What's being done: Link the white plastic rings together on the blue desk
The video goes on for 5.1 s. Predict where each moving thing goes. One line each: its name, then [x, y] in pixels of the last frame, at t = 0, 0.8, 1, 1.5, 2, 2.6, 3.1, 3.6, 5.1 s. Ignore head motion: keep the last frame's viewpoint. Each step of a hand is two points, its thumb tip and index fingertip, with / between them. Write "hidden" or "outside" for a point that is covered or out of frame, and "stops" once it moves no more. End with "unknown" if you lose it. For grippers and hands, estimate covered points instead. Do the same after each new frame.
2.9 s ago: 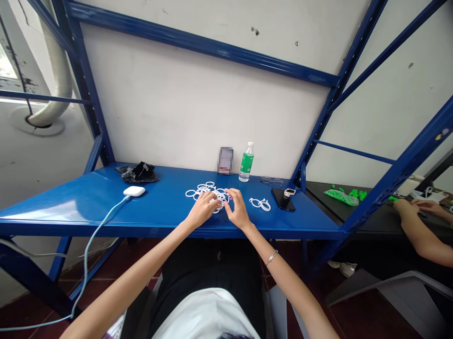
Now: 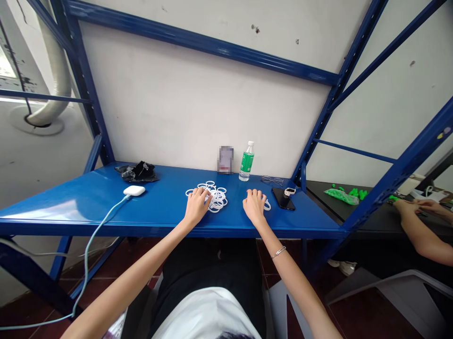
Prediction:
small bunch of white plastic rings: [265, 203] [243, 193] [237, 197] [247, 198] [247, 198] [247, 198] [247, 198] hidden hidden
left hand: [211, 194]/[211, 196] [214, 197]/[213, 196] [218, 199]/[217, 196] [221, 202]/[220, 201] [220, 201]/[220, 202] [218, 200]/[219, 202] [217, 200]/[219, 203] [215, 196]/[215, 198] [215, 197]/[220, 191]
right hand: [248, 196]/[245, 193] [246, 191]/[239, 186] [235, 193]/[230, 189] [223, 203]/[218, 199] [220, 206]/[220, 193] [219, 206]/[220, 194] [220, 206]/[220, 195] [235, 197]/[234, 191] [226, 205]/[217, 204]

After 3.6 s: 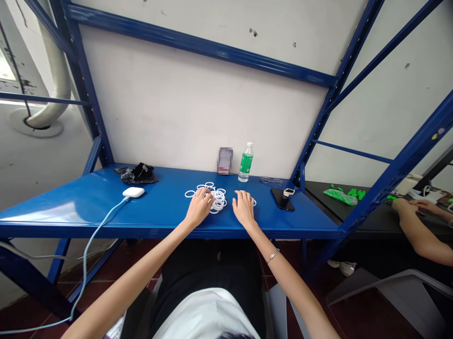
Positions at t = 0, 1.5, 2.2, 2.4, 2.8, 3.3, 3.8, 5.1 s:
left hand: [214, 197]/[214, 199] [214, 198]/[219, 192] [215, 201]/[220, 202] [216, 202]/[220, 202] [220, 204]/[221, 198] [219, 202]/[219, 202] [218, 202]/[218, 206] [211, 196]/[209, 197]
right hand: [234, 198]/[233, 192] [226, 206]/[216, 205] [227, 199]/[224, 200] [227, 199]/[224, 202] [226, 203]/[223, 203] [222, 205]/[220, 197] [220, 206]/[217, 193] [244, 203]/[246, 194]

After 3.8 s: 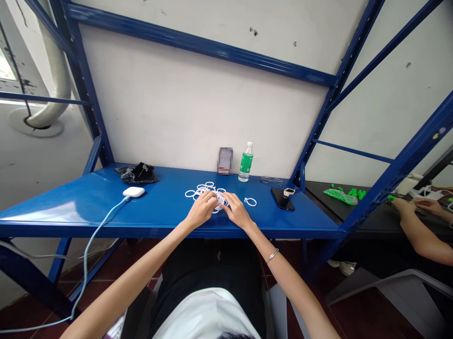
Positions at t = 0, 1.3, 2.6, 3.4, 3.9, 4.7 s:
left hand: [218, 202]/[218, 205] [212, 196]/[210, 197] [228, 213]/[231, 205] [220, 198]/[220, 200] [220, 200]/[219, 205] [216, 195]/[218, 203]
right hand: [220, 206]/[217, 193] [244, 203]/[246, 194] [227, 198]/[227, 192] [221, 203]/[220, 195] [222, 202]/[219, 200] [231, 195]/[231, 193]

